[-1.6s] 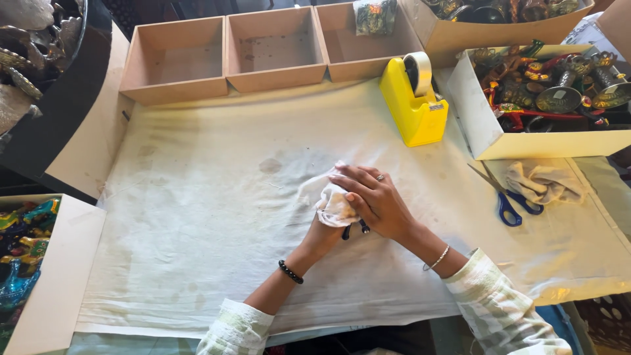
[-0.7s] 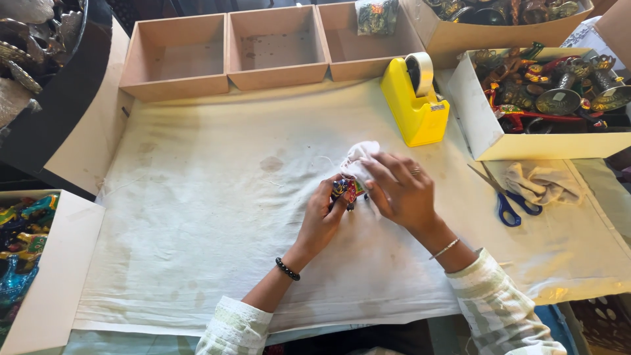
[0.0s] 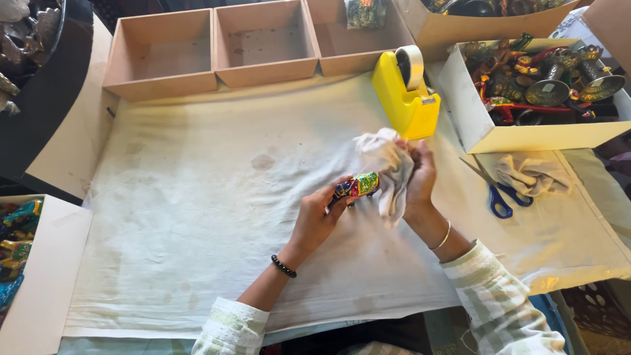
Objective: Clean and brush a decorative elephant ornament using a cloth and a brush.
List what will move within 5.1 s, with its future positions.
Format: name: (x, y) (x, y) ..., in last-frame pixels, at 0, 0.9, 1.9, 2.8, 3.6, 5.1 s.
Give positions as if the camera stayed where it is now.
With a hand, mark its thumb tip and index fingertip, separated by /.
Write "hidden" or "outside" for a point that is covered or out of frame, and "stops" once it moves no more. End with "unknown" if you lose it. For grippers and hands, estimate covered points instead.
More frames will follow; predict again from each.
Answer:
colorful painted dark blue animal ornament: (358, 186) (341, 188) (325, 183) (332, 175) (333, 180) (331, 174)
white wiping cloth: (386, 168) (350, 158) (339, 165) (334, 175) (347, 163) (360, 163)
left hand: (348, 198)/(349, 174) (342, 195)/(343, 193) (322, 179)/(331, 184) (328, 182)/(333, 184) (331, 185)/(338, 184) (321, 176)/(332, 173)
right hand: (390, 149)/(376, 156) (375, 165)/(356, 149) (349, 194)/(333, 184) (357, 196)/(336, 183) (359, 181)/(341, 168) (369, 175)/(344, 160)

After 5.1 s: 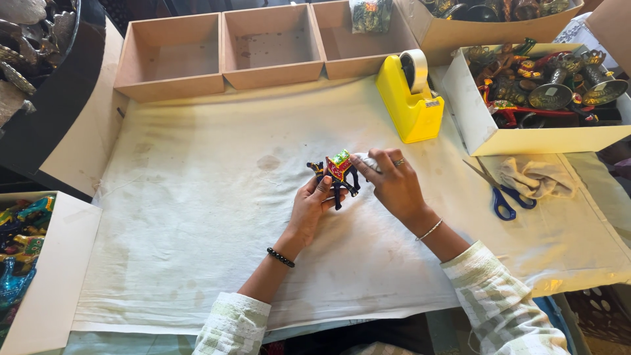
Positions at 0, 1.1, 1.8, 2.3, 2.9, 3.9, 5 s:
colorful painted dark blue animal ornament: (337, 173) (337, 173) (356, 199) (348, 201) (347, 201) (349, 195) (346, 194)
white wiping cloth: (366, 162) (364, 163) (372, 184) (344, 186) (357, 189) (369, 165) (359, 174)
left hand: (327, 175)/(338, 172) (330, 178)/(336, 178) (334, 195)/(344, 188) (322, 194)/(327, 190) (320, 196)/(326, 191) (322, 194)/(328, 185) (351, 205)/(342, 179)
right hand: (375, 174)/(350, 159) (371, 175)/(351, 157) (377, 187)/(362, 184) (354, 196)/(341, 195) (371, 181)/(355, 180) (374, 176)/(362, 177) (350, 193)/(344, 178)

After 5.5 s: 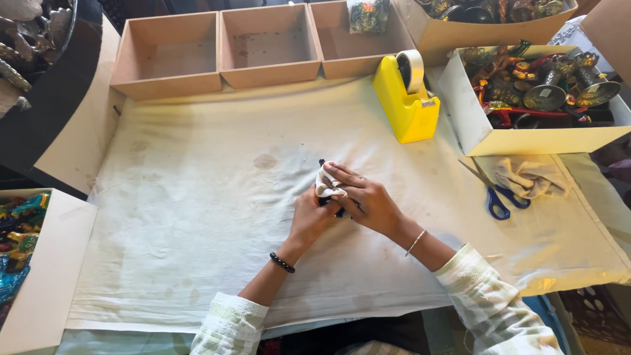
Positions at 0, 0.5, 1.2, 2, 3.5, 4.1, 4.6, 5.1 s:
colorful painted dark blue animal ornament: (330, 197) (346, 192) (356, 197) (334, 187) (330, 183) (328, 172) (333, 172) (337, 184)
white wiping cloth: (328, 183) (356, 160) (373, 154) (366, 157) (346, 176) (363, 167) (339, 185) (354, 169)
left hand: (339, 201)/(335, 192) (349, 205)/(342, 195) (358, 208)/(349, 187) (335, 196)/(331, 167) (322, 200)/(327, 166) (316, 183)/(307, 159) (333, 201)/(326, 175) (333, 203)/(332, 184)
right hand: (340, 195)/(327, 184) (361, 179)/(351, 170) (370, 163)/(362, 157) (361, 170)/(354, 162) (348, 184)/(340, 178) (361, 171)/(356, 163) (341, 192)/(334, 186) (350, 177)/(344, 170)

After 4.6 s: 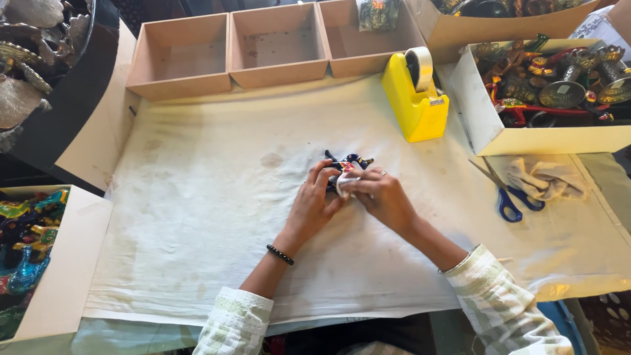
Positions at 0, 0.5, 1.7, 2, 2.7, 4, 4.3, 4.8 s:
colorful painted dark blue animal ornament: (343, 170) (348, 182) (345, 178) (348, 185) (358, 173) (359, 181) (351, 182) (356, 187)
white wiping cloth: (347, 183) (363, 168) (348, 181) (359, 175) (419, 147) stops
black hand brush: hidden hidden hidden hidden hidden (464, 63) (404, 133) (391, 162)
left hand: (343, 199)/(337, 172) (343, 201)/(342, 181) (343, 202)/(342, 185) (344, 202)/(343, 184) (347, 205)/(350, 180) (355, 216)/(353, 190) (352, 212)/(333, 165) (349, 211)/(350, 183)
right hand: (351, 189)/(344, 183) (361, 175)/(355, 168) (352, 189)/(344, 184) (361, 181)/(356, 175) (448, 78)/(434, 68) (479, 34)/(456, 43) (404, 149)/(392, 124) (389, 175)/(380, 149)

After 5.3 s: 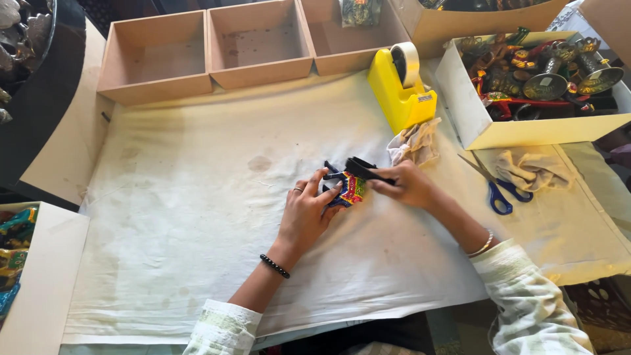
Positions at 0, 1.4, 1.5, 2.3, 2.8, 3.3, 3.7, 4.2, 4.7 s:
colorful painted dark blue animal ornament: (346, 188) (344, 183) (338, 178) (345, 191) (345, 185) (360, 200) (346, 188) (347, 197) (340, 196)
black hand brush: (366, 172) (348, 206) (356, 188) (363, 162) (377, 165) (372, 175) (386, 172) (368, 169) (364, 171)
left hand: (343, 210)/(341, 187) (321, 207)/(324, 195) (323, 208)/(326, 196) (327, 215)/(334, 205) (321, 204)/(328, 195) (329, 213)/(339, 207) (332, 213)/(324, 195) (356, 211)/(348, 177) (349, 214)/(349, 180)
right hand: (374, 181)/(368, 166) (364, 213)/(355, 201) (364, 205)/(356, 194) (366, 173)/(361, 157) (379, 177)/(374, 162) (376, 178)/(373, 180) (389, 163)/(390, 178) (378, 166)/(370, 176) (375, 174)/(364, 163)

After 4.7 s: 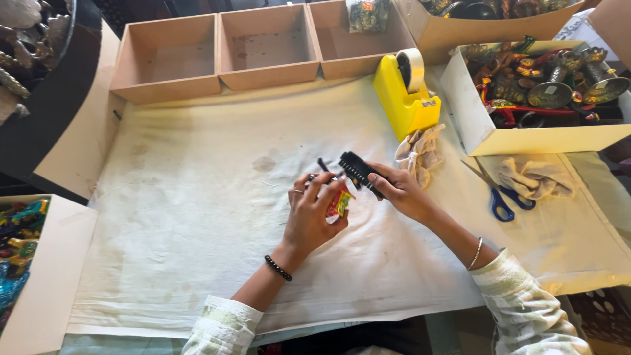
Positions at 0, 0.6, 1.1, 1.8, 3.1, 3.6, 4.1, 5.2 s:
colorful painted dark blue animal ornament: (336, 197) (319, 190) (330, 190) (338, 200) (348, 217) (334, 195) (323, 187) (350, 211)
black hand brush: (361, 174) (355, 176) (360, 174) (345, 181) (353, 179) (352, 180) (351, 182) (347, 184)
left hand: (345, 215)/(345, 181) (327, 205)/(297, 167) (311, 201)/(328, 168) (348, 212)/(306, 155) (350, 230)/(334, 176) (343, 209)/(321, 164) (336, 200)/(310, 160) (359, 221)/(335, 180)
right hand: (371, 177)/(361, 166) (362, 187)/(356, 168) (361, 186)/(355, 170) (351, 193)/(343, 173) (356, 189)/(353, 171) (358, 192)/(351, 173) (356, 194)/(349, 178) (354, 195)/(348, 179)

